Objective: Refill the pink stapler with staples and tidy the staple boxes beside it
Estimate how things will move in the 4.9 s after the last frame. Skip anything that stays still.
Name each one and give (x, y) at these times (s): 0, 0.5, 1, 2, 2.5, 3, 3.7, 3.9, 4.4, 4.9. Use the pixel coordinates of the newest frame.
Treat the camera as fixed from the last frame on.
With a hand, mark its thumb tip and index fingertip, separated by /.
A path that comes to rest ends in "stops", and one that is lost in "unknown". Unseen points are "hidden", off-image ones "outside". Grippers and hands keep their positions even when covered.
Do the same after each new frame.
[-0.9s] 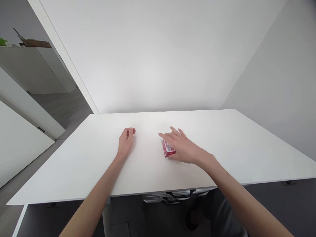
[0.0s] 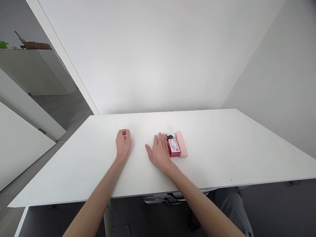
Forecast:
red and white staple box: (174, 146) (195, 143) (217, 141) (234, 145) (237, 144) (233, 144) (237, 141) (237, 141) (235, 143) (236, 143)
red and white staple box: (173, 153) (194, 150) (217, 147) (232, 150) (236, 150) (229, 149) (230, 149) (231, 149) (229, 149) (232, 149)
pink stapler: (181, 144) (202, 142) (226, 141) (242, 142) (245, 142) (238, 138) (242, 139) (242, 139) (239, 140) (240, 141)
bunch of black-headed keys: (170, 136) (189, 134) (211, 133) (222, 136) stops
left hand: (128, 130)/(129, 132) (129, 130)/(129, 132) (129, 130)/(129, 131) (131, 130)/(130, 130) (132, 131)/(131, 131) (133, 131)/(131, 131) (133, 131)/(132, 132) stops
right hand: (148, 145)/(156, 136) (168, 139)/(175, 132) (190, 135)/(196, 130) (208, 149)/(206, 139) (216, 149)/(211, 141) (248, 144)/(247, 137) (229, 148)/(223, 143) (209, 150)/(204, 143) (200, 144)/(200, 135) (204, 142)/(207, 134)

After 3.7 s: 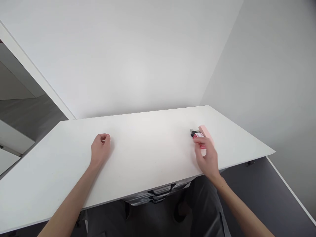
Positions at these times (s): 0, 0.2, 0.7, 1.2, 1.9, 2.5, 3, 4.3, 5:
red and white staple box: (199, 136) (199, 136) (202, 139) (204, 139) (211, 138) stops
red and white staple box: (200, 145) (200, 145) (200, 144) (202, 144) (208, 143) stops
pink stapler: (206, 134) (206, 134) (206, 136) (208, 136) (215, 135) stops
bunch of black-headed keys: (194, 133) (194, 133) (194, 133) (195, 132) (199, 131) stops
left hand: (109, 137)/(109, 138) (110, 138)/(109, 138) (111, 139)/(111, 138) (111, 139)/(111, 138) (111, 138)/(111, 138) (112, 138)/(111, 138) (112, 139)/(112, 138) (113, 139)/(113, 138) (120, 141)/(120, 142)
right hand: (197, 144)/(193, 140) (182, 148)/(179, 142) (176, 143)/(177, 134) (180, 140)/(183, 133) (182, 137)/(184, 129) (182, 128)/(189, 121) (181, 131)/(184, 124) (188, 135)/(189, 127) (159, 140)/(162, 132)

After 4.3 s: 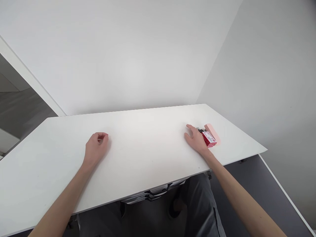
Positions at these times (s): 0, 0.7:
left hand: (107, 138)/(107, 137) (115, 140)/(115, 141)
right hand: (186, 133)/(186, 125) (156, 139)/(159, 130)

